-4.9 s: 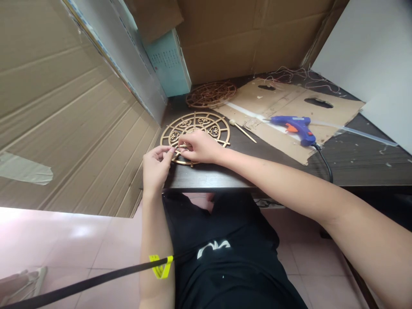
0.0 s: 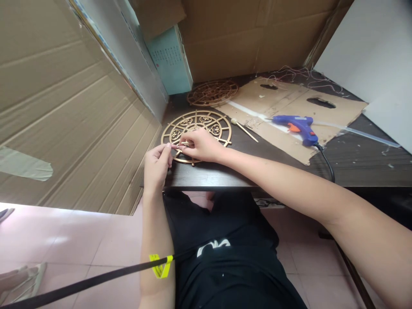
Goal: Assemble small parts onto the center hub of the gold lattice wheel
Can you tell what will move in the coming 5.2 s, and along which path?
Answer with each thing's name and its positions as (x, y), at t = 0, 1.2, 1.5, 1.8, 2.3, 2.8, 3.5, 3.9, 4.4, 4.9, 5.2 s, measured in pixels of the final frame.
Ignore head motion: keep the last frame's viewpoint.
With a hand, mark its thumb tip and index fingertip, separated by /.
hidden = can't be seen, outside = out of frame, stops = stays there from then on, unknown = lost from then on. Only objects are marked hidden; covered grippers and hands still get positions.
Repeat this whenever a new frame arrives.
left hand: (172, 144)/(179, 149) (179, 150)/(178, 151) (179, 152)/(178, 154) (179, 154)/(178, 155) (177, 155)/(178, 156) (176, 154)/(177, 156) (176, 153)/(177, 155) (176, 154)/(176, 156) (175, 153)/(176, 154) (178, 152)/(178, 154) (180, 153)/(179, 155)

